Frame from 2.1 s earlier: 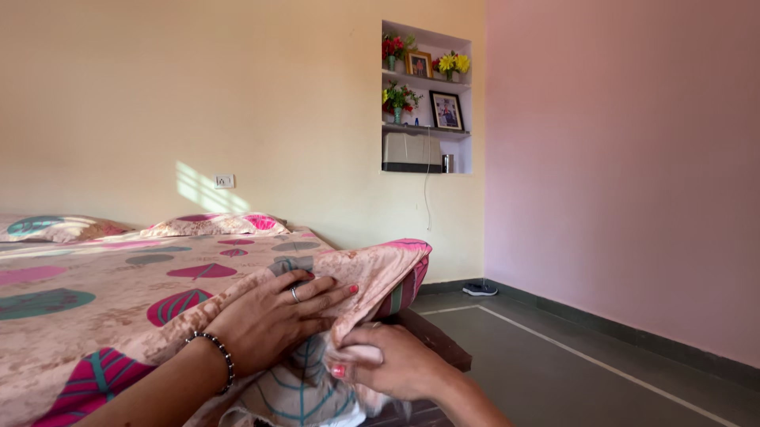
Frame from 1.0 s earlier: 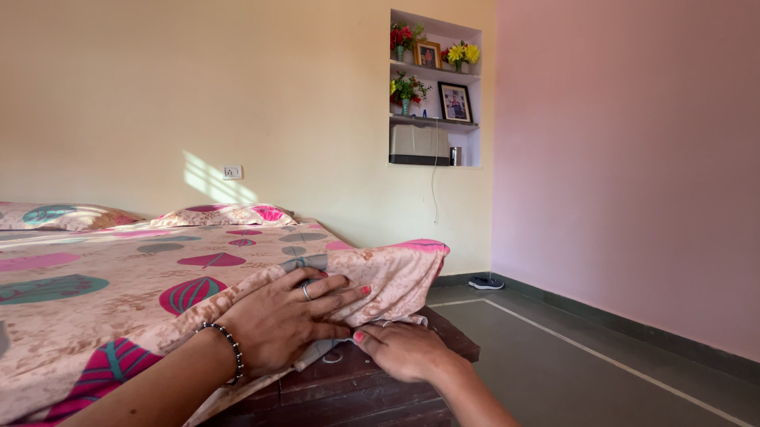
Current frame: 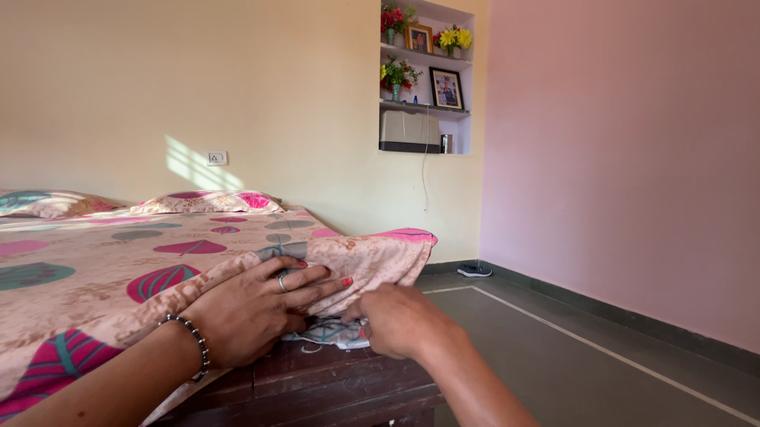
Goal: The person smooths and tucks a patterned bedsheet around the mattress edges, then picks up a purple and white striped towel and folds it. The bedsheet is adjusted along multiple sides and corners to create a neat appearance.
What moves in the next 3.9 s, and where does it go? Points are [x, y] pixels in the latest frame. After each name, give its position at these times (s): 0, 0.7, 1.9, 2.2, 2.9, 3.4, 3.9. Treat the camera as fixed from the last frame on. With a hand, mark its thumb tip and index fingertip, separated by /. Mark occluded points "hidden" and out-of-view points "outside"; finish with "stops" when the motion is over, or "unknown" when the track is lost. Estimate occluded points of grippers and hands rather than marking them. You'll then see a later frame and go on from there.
peach leaf-patterned bedsheet: [142, 275] [161, 277] [106, 276] [84, 281] outside outside [10, 303]
left hand: [287, 342]/[302, 332] [294, 330]/[331, 308] [291, 354]/[325, 323] [204, 401]/[243, 376] outside outside/[33, 403] [63, 419]/[89, 392]
right hand: [380, 338]/[349, 323] [363, 326]/[357, 318] [325, 340]/[332, 349] [305, 340]/[315, 324] [214, 403]/[203, 375] [191, 377]/[176, 341] [187, 334]/[182, 321]

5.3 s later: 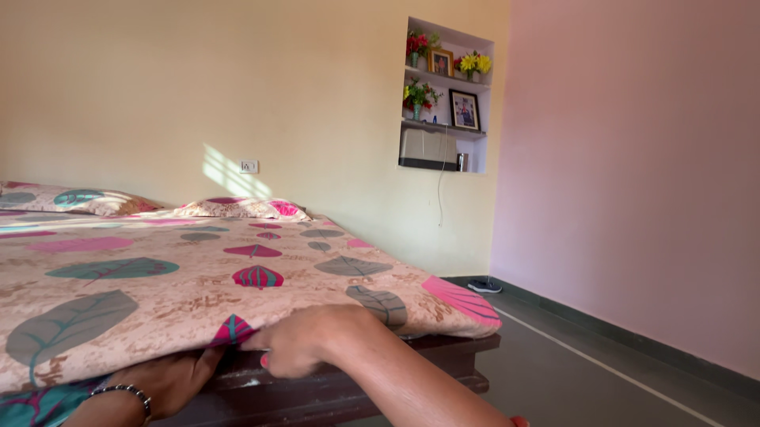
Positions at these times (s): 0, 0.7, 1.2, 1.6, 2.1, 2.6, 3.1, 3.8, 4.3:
peach leaf-patterned bedsheet: [190, 270] [187, 265] [200, 271] [220, 267] [246, 265] [231, 266] [247, 264] [260, 269] [247, 269]
left hand: [214, 355]/[217, 325] [257, 366]/[249, 334] [252, 339]/[237, 338] [273, 354]/[262, 362] [387, 362]/[368, 327] [377, 366]/[361, 316] [356, 347]/[357, 315] [375, 361]/[377, 329] [381, 363]/[371, 340]
right hand: [277, 367]/[248, 346] [293, 342]/[277, 325] [322, 361]/[313, 347] [380, 336]/[374, 323] [420, 336]/[406, 325] [406, 325]/[402, 314] [405, 330]/[399, 313] [452, 349]/[438, 325] [421, 363]/[411, 345]

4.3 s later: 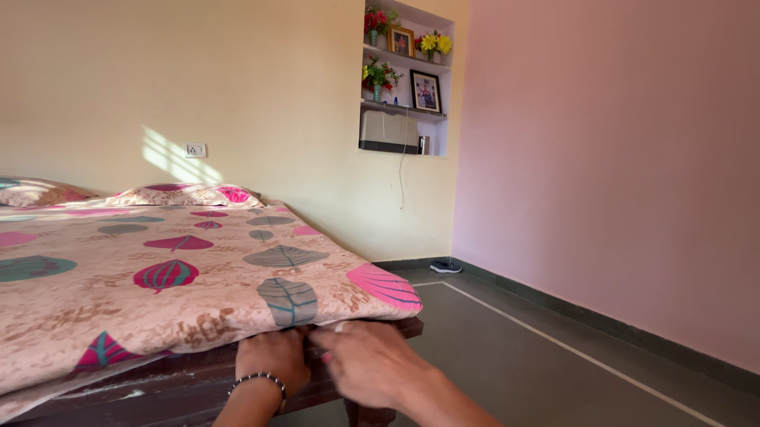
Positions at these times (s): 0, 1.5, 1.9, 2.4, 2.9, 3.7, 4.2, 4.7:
peach leaf-patterned bedsheet: [131, 266] outside outside outside outside outside outside outside
left hand: [302, 362]/[296, 337] outside/[52, 378] outside outside outside outside outside outside
right hand: [332, 363]/[328, 343] outside/[62, 373] outside outside outside outside outside outside

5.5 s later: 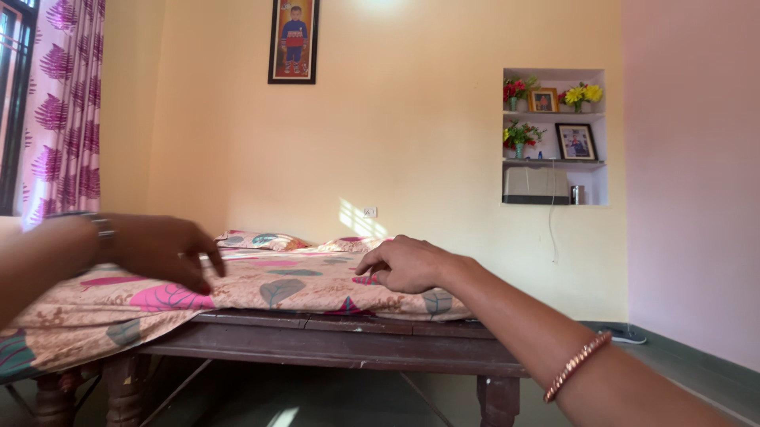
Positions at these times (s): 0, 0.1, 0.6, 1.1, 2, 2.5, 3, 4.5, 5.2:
peach leaf-patterned bedsheet: [279, 275] [279, 275] [321, 260] [321, 264] [320, 267] [321, 260] [331, 256] [310, 258] [302, 268]
left hand: [209, 295]/[216, 276] [252, 295]/[258, 281] [335, 309]/[344, 281] [331, 301]/[342, 277] [338, 304]/[349, 269] [376, 319]/[393, 270] [407, 305]/[425, 267] [323, 299]/[342, 273] [314, 296]/[318, 296]
right hand: [378, 279]/[359, 271] [383, 278]/[363, 274] [397, 305]/[369, 274] [391, 278]/[357, 256] [344, 307]/[348, 322] [412, 307]/[419, 307] [438, 323]/[448, 313] [370, 303]/[365, 266] [337, 301]/[338, 301]

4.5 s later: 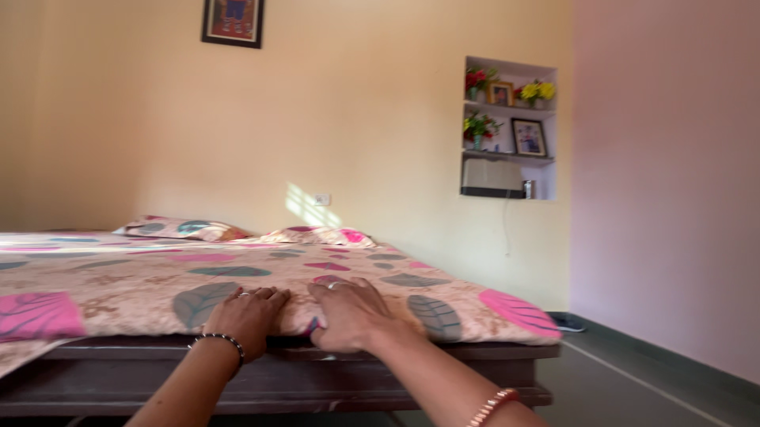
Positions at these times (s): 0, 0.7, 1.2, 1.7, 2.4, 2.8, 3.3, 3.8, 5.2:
peach leaf-patterned bedsheet: [243, 276] [233, 286] [232, 276] [224, 277] [150, 252] [118, 262] [126, 267] [136, 267] [144, 267]
left hand: [260, 325]/[286, 290] [249, 322]/[253, 320] [259, 326]/[262, 323] [264, 334]/[269, 326] [39, 337]/[72, 287] outside outside outside/[30, 328] outside/[15, 306]
right hand: [322, 338]/[317, 285] [279, 327]/[280, 326] [284, 325]/[284, 316] [287, 331]/[293, 320] [217, 317]/[209, 278] [151, 316]/[131, 289] [101, 400]/[69, 344] [55, 376]/[91, 316] [1, 379]/[29, 327]

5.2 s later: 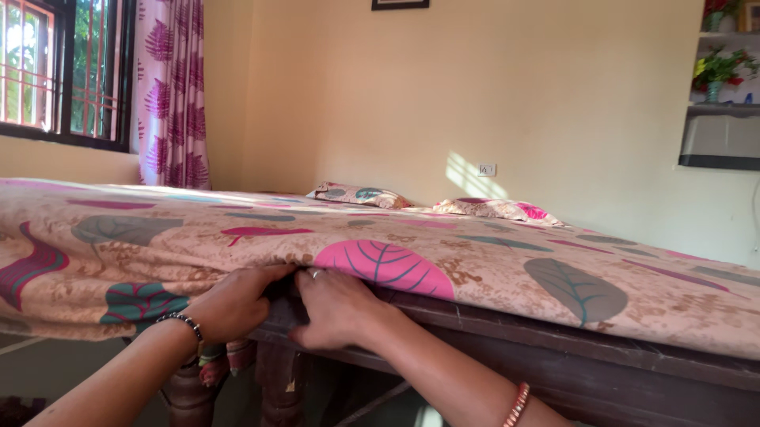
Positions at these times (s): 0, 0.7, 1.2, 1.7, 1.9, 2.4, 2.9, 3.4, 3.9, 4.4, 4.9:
peach leaf-patterned bedsheet: [392, 241] [383, 235] [382, 229] [374, 227] [376, 228] [378, 231] [375, 231] [380, 227] [369, 234] [368, 230] [375, 237]
left hand: [259, 297]/[294, 266] [269, 310]/[300, 270] [214, 303]/[252, 276] [207, 307]/[247, 278] [209, 305]/[245, 273] [208, 309]/[244, 275] [215, 310]/[246, 270] [235, 300]/[262, 266] [234, 298]/[271, 268] [240, 300]/[272, 271] [245, 296]/[269, 264]
right hand: [298, 335]/[308, 288] [327, 344]/[329, 293] [289, 329]/[291, 279] [258, 337]/[254, 266] [253, 323]/[262, 273] [276, 315]/[269, 273] [256, 326]/[268, 270] [287, 321]/[288, 265] [302, 338]/[315, 271] [335, 289]/[336, 238] [321, 255]/[320, 248]

